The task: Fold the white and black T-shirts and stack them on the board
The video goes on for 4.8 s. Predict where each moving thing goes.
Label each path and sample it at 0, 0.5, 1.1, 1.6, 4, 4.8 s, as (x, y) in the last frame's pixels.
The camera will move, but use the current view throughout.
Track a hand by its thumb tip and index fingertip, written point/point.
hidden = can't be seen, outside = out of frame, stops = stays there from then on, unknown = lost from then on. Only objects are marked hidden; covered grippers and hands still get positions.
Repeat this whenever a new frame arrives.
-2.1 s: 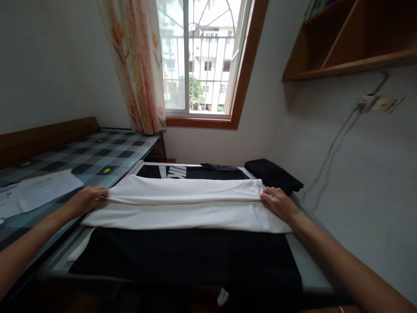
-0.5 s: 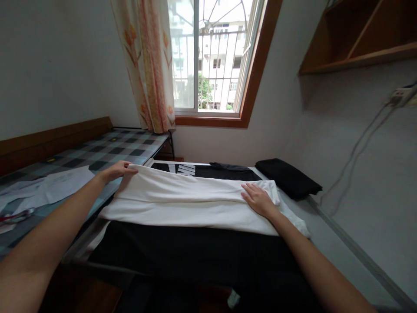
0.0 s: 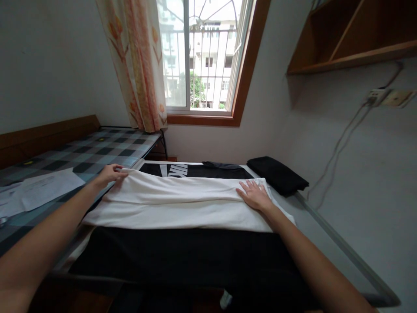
right hand: (236, 188)/(240, 181) (201, 191)/(204, 180) (246, 186)/(250, 180) (236, 189)/(239, 182) stops

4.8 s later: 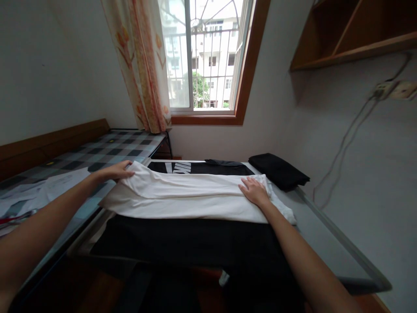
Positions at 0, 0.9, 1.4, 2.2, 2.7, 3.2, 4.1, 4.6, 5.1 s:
white T-shirt: (197, 196) (222, 197) (222, 197) (222, 197) (221, 197) (217, 196) (212, 193) (196, 194) (194, 188)
right hand: (240, 185)/(242, 179) (240, 185)/(241, 180) (240, 185)/(241, 180) (241, 186)/(242, 180) (268, 180)/(275, 187) (258, 185)/(263, 187) (246, 173)/(246, 157) (220, 171)/(216, 169) (208, 169)/(210, 170)

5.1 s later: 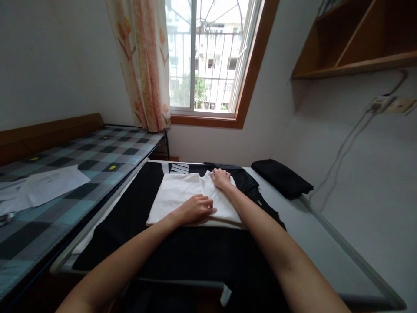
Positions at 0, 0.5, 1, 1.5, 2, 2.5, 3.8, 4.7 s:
white T-shirt: (197, 193) (196, 194) (198, 199) (201, 199) (201, 200) (221, 197) (223, 194) (225, 194)
left hand: (211, 213)/(215, 212) (214, 209)/(216, 203) (210, 209)/(211, 194) (204, 204)/(204, 194) (201, 198)/(202, 188) (185, 182)/(184, 180) (220, 207)/(222, 195) (201, 193)/(202, 191)
right hand: (211, 174)/(212, 174) (206, 174)/(204, 172) (221, 177)/(222, 173) (229, 187)/(235, 193) (230, 187)/(235, 189) (240, 186)/(243, 185) (242, 183)/(242, 183) (252, 184)/(254, 182)

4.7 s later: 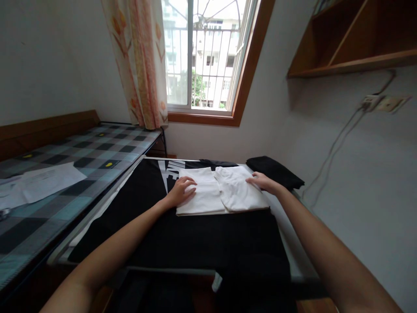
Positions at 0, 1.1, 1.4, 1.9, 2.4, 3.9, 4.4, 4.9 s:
white T-shirt: (220, 190) (194, 190) (195, 190) (196, 190) (198, 189) (206, 178) stops
left hand: (196, 189)/(198, 186) (182, 181)/(180, 171) (191, 188)/(192, 178) (193, 188)/(191, 178) (184, 182)/(179, 183) (184, 188)/(190, 188) (190, 184)/(194, 173) (191, 193)/(196, 186)
right hand: (246, 179)/(248, 178) (198, 192)/(197, 181) (199, 194)/(198, 182) (199, 187)/(198, 178) (220, 174)/(219, 169) (227, 190)/(225, 189) (205, 187)/(204, 176) (203, 194)/(202, 181)

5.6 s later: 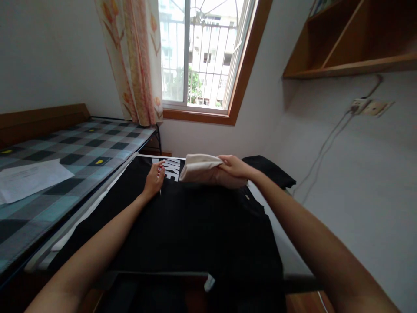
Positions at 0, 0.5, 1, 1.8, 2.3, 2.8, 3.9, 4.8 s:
white T-shirt: (210, 170) (279, 119) (273, 168) stops
black Nike T-shirt: (181, 217) (181, 217) (181, 217) (181, 217) (181, 217) (194, 206) (196, 187) (196, 180)
left hand: (166, 169)/(167, 162) (171, 175)/(170, 165) (174, 179)/(175, 175) (174, 181)/(176, 180) (174, 182)/(176, 180) (162, 201)/(161, 187) (160, 186)/(155, 176) (164, 181)/(163, 175)
right hand: (216, 168)/(212, 166) (288, 127)/(283, 126) (257, 175)/(260, 165) (250, 179)/(252, 167) (220, 192)/(222, 182) (220, 200)/(224, 189) (223, 190)/(226, 181) (229, 184)/(230, 179)

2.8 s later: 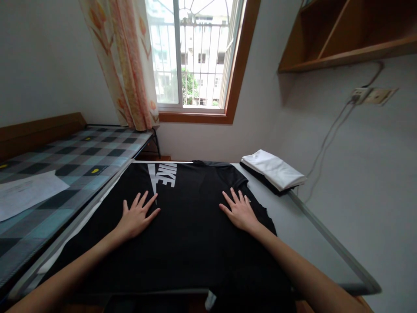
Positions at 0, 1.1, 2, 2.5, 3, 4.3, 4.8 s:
black Nike T-shirt: (182, 222) (188, 195) (190, 188) (189, 184) (187, 191) (188, 182) (185, 182)
left hand: (158, 209)/(157, 195) (156, 193)/(151, 183) (160, 188)/(159, 181) (159, 186)/(157, 177) (154, 198)/(154, 187) (183, 188)/(184, 178) (202, 207)/(214, 206)
right hand: (219, 205)/(223, 192) (223, 193)/(225, 183) (228, 187)/(230, 181) (224, 185)/(229, 178) (227, 197)/(230, 187) (232, 189)/(230, 183) (244, 210)/(235, 206)

